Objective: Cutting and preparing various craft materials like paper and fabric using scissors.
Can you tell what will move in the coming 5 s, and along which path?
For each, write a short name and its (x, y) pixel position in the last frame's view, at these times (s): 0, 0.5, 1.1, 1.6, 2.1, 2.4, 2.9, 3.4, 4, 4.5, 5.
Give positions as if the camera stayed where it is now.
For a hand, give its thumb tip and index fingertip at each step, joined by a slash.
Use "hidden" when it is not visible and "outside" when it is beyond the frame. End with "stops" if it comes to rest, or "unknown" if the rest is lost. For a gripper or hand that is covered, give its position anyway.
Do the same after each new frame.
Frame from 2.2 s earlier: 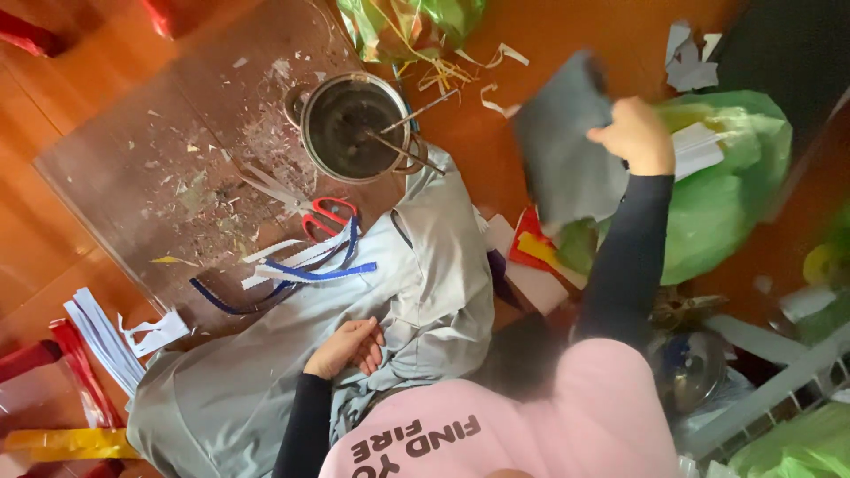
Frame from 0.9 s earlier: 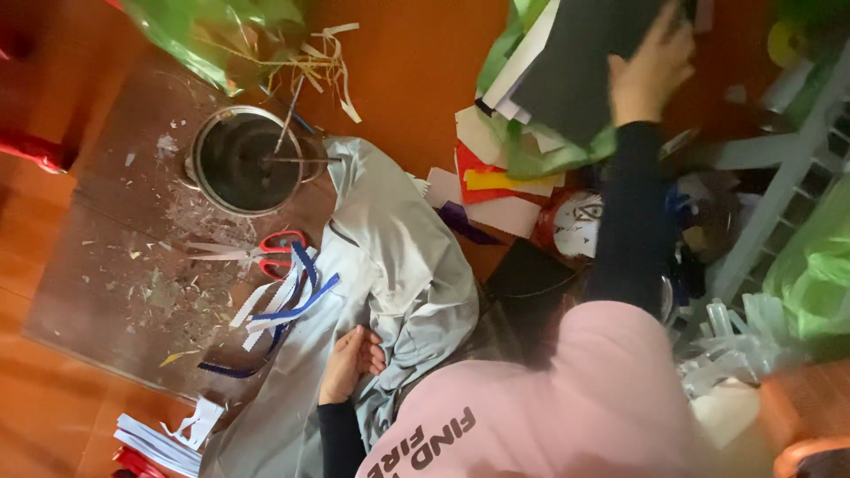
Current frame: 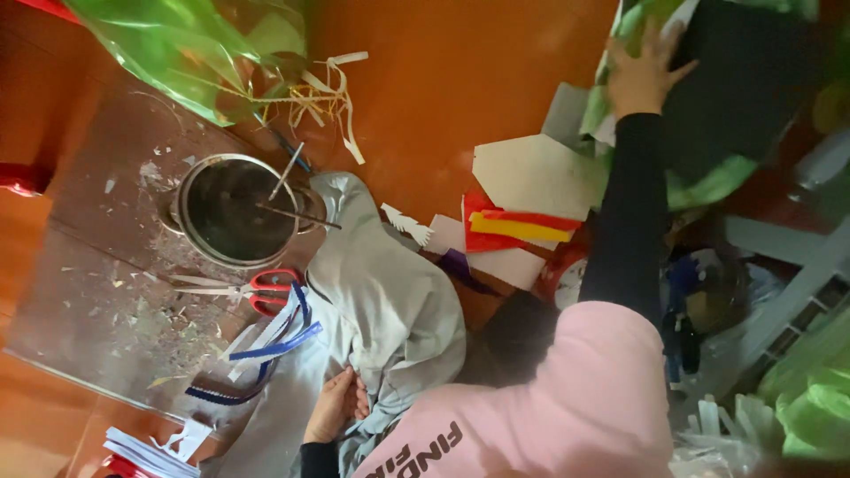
black paper sheet: (737, 82) (724, 82) (596, 192) stops
green plastic bag with papers: (691, 119) (670, 115) (563, 195) stops
bunch of blue and white paper strips: (276, 339) (276, 339) (276, 339) (276, 339) (276, 339) (276, 339) (276, 339) (282, 323) (307, 279) (319, 255) (301, 296)
left hand: (350, 366)/(364, 383) (355, 355)/(370, 370) (383, 386)/(393, 394) (398, 468)/(385, 457) outside outside outside (226, 383)/(232, 378) (287, 356)/(256, 337) (290, 344)/(290, 355) (298, 360)/(300, 350)
right hand: (620, 69)/(611, 40) (638, 77)/(624, 52) (315, 334)/(300, 335) (402, 467)/(395, 458) (405, 465)/(400, 464) outside/(416, 472) outside (306, 336)/(251, 323) (311, 302)/(300, 295) (274, 283)/(272, 290) (277, 343)/(274, 337)

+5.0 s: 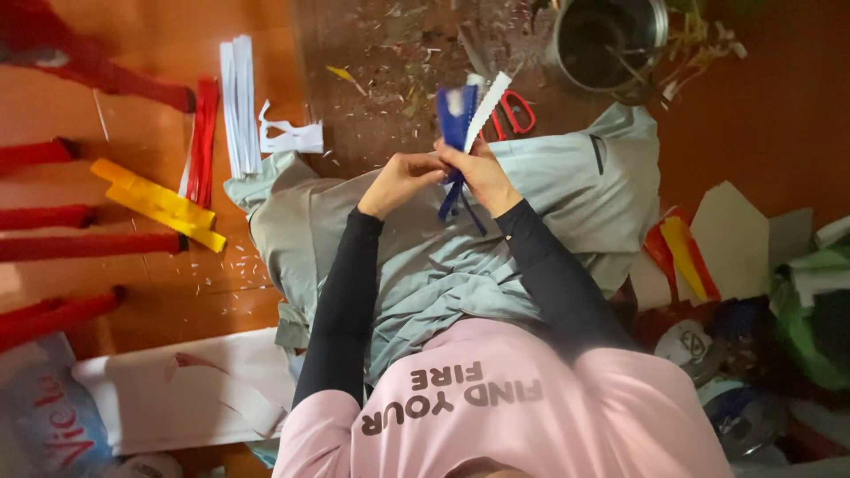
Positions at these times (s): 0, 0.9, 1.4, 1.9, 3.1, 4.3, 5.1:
bunch of blue and white paper strips: (462, 133) (750, 242) stops
red-handled scissors: (502, 100) (502, 100) (502, 100) (502, 100) (598, 52) (717, 234) (717, 234)
white paper offcut with cut-out holes: (292, 134) (292, 134) (292, 134) (292, 134) (267, 122) (347, 127) (632, 102)
left hand: (441, 176)/(445, 171) (409, 173)/(409, 161) (417, 190)/(418, 179) (420, 182)/(415, 174) (262, 152)/(260, 154) (377, 151)/(384, 135) (497, 353)/(508, 326)
right hand: (443, 146)/(440, 138) (648, 87)/(629, 83) (657, 47)/(641, 35) (646, 166)/(647, 165) (580, 77)/(602, 35) (586, 179)/(600, 162) (635, 148)/(686, 142)

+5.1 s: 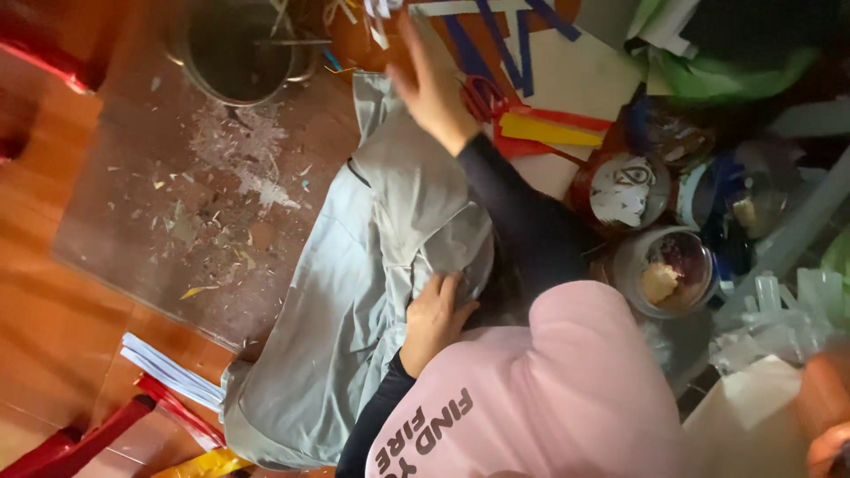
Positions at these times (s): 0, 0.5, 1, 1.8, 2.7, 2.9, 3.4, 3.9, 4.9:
gold-handled scissors: (680, 139) (680, 139) (680, 139) hidden (653, 83) (687, 96) (712, 151) (698, 194) (698, 194)
red tub of white paper cutouts: (622, 190) (622, 190) (622, 190) (622, 190) (622, 190) (622, 190) (622, 190) (607, 171) (412, 53)
clear tub with blue paper and cutouts: (664, 133) (664, 133) (664, 133) (664, 133) (664, 133) (664, 133) (664, 133) (639, 104) outside
left hand: (477, 305)/(465, 278) (457, 287)/(434, 256) (471, 306)/(459, 274) (375, 286)/(377, 278) (385, 287)/(384, 278) (382, 285)/(382, 276) (356, 283)/(355, 273) (329, 290)/(326, 279) (318, 269)/(316, 264)
right hand: (389, 64)/(407, 15) (425, 132)/(428, 114) (434, 115)/(436, 108) (594, 121)/(589, 107) (641, 95)/(687, 76) (667, 111)/(716, 85) (671, 137)/(670, 136) (644, 132)/(641, 128) unknown

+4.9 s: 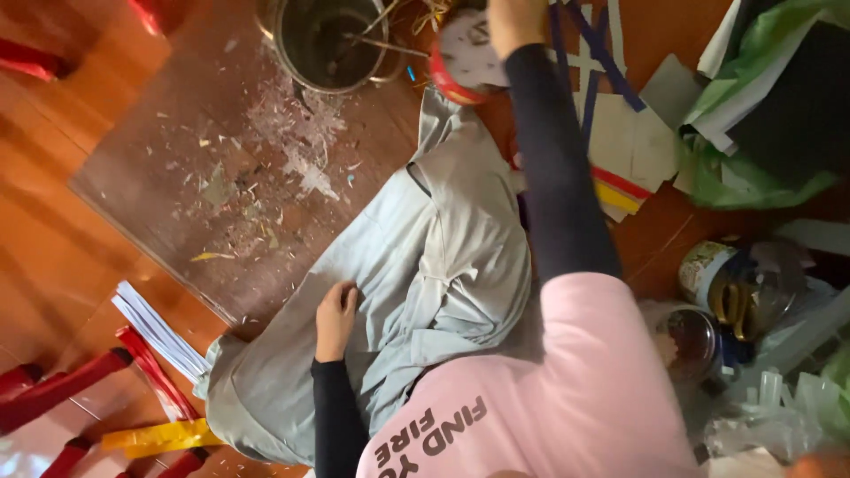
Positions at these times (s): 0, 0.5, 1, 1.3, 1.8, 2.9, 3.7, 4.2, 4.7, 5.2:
red tub of white paper cutouts: (511, 119) (438, 49) (438, 65) (447, 73) stops
clear tub with blue paper and cutouts: (567, 71) (498, 2) stops
purple paper piece: (581, 244) (581, 244) (581, 244) (581, 244) (581, 244) (572, 240) (824, 160) stops
beige cardboard template: (632, 139) (632, 139) (632, 139) (632, 139) (632, 139) (632, 139) (632, 139) (634, 145) (630, 157) (694, 112)
stack of grey paper sheets: (671, 90) (671, 90) (671, 90) (671, 90) (671, 90) (671, 90) (671, 90) (671, 90) (694, 107) (705, 118)
left hand: (353, 287)/(351, 282) (345, 287)/(344, 283) (438, 333)/(429, 315) (471, 362)/(460, 330) (516, 379)/(522, 358) (402, 318)/(406, 312) (404, 313)/(407, 307) (406, 312)/(409, 305) (412, 312)/(412, 305) (416, 311)/(417, 302)

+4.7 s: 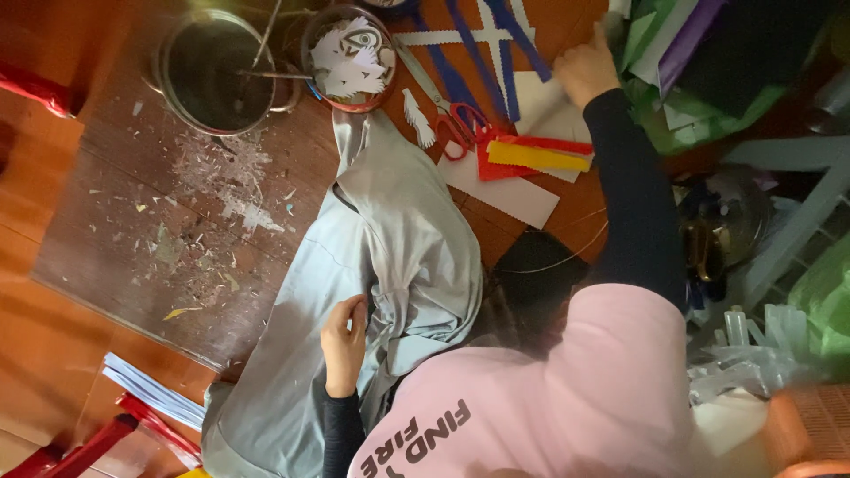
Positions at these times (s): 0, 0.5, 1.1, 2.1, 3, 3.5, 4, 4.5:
beige cardboard template: (551, 100) (592, 35) (393, 123) outside stops
stack of grey paper sheets: (611, 33) (613, 42) (416, 231) (214, 288) (227, 259) (232, 244) (211, 237) outside
creased grey paper sheet: hidden hidden hidden hidden hidden (253, 276) (269, 271) (269, 239)
left hand: (361, 305)/(360, 298) (364, 303)/(364, 293) (383, 262)/(354, 221) (243, 302)/(221, 283) (256, 293)/(239, 291) (268, 290)/(244, 285) (257, 286)/(257, 285) (293, 300)/(278, 288)
right hand: (567, 66)/(564, 65) (641, 30)/(636, 25) (403, 181)/(392, 146) (268, 309)/(242, 284) (262, 232)/(245, 227) (272, 249)/(258, 243) (250, 253)/(247, 243) (554, 10)/(555, 14)

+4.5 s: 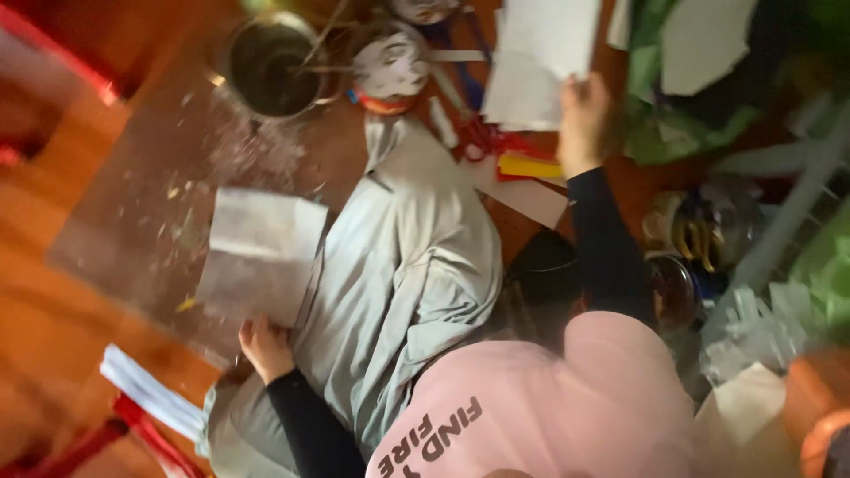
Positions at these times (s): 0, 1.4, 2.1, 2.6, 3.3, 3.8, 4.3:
stack of grey paper sheets: (542, 56) (590, 102) stops
creased grey paper sheet: (263, 255) (283, 217) (292, 207) (289, 207) (221, 249) (222, 265) (273, 266)
left hand: (281, 320)/(266, 307) (264, 298)/(253, 289) (258, 297)/(260, 289) (258, 287)/(260, 288) (244, 309)/(231, 297) (276, 306)/(264, 293) (269, 309)/(269, 307)
right hand: (569, 76)/(569, 80) (409, 477)/outside (264, 304)/(264, 297) (274, 309)/(270, 304) (252, 272)/(281, 291) (256, 262)/(268, 277) (345, 230)/(331, 198)

